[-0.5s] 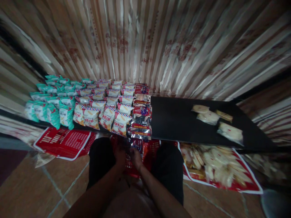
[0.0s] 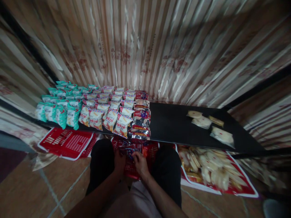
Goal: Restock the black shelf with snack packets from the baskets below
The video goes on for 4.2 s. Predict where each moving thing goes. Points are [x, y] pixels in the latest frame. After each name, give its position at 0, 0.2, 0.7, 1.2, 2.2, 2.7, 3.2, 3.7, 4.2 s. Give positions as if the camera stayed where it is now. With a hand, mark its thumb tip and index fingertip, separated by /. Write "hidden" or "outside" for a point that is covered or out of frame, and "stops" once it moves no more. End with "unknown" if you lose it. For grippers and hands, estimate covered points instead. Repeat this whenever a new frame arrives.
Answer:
red and silver snack packet: [129, 154] [130, 155] [136, 150] [143, 148] [148, 114] [143, 108] [143, 105] stops
right hand: [134, 156]/[132, 157] [136, 155]/[134, 158] [143, 149]/[140, 145] [151, 146]/[149, 140] [153, 109]/[157, 102] [148, 104]/[147, 100] [147, 105]/[146, 100] [147, 105]/[146, 101] [145, 101]/[142, 99]

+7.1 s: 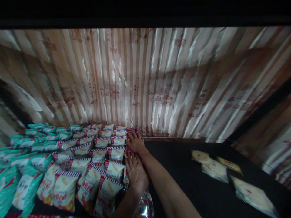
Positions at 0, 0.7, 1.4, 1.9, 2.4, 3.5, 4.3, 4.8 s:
left hand: [140, 167]/[136, 154] [138, 165]/[137, 154] [141, 163]/[137, 153] [146, 177]/[143, 163] outside unknown
right hand: [126, 141]/[129, 134] [127, 138]/[129, 133] [132, 139]/[131, 137] [142, 147]/[138, 143] [167, 210]/[160, 194] unknown

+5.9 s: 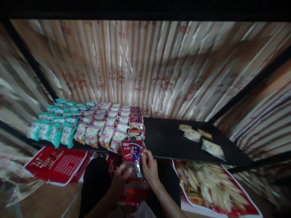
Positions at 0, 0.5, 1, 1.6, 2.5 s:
red and silver snack packet: [133, 159] [139, 145] [138, 136] [137, 136] [137, 138]
left hand: [132, 168]/[133, 166] [136, 155]/[130, 144] [135, 150]/[136, 143] [134, 152]/[135, 143] [133, 152]/[134, 144]
right hand: [143, 154]/[141, 154] [147, 136]/[148, 132] [144, 127]/[142, 126] [140, 129]/[140, 125] [129, 131]/[133, 123]

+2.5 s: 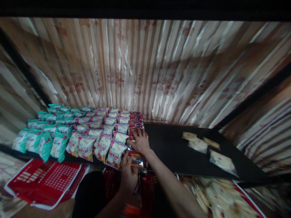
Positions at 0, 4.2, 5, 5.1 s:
red and silver snack packet: hidden [139, 190] [143, 124] [143, 123]
right hand: [128, 141]/[133, 131] [151, 181]/[149, 177] [149, 129]/[151, 126] [148, 126]/[150, 123]

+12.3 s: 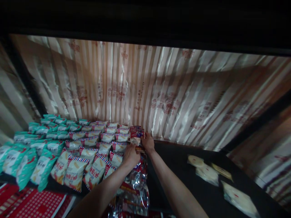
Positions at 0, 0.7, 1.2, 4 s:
right hand: [143, 137]/[144, 133] [141, 138]/[140, 135] [137, 136]/[135, 134] unknown

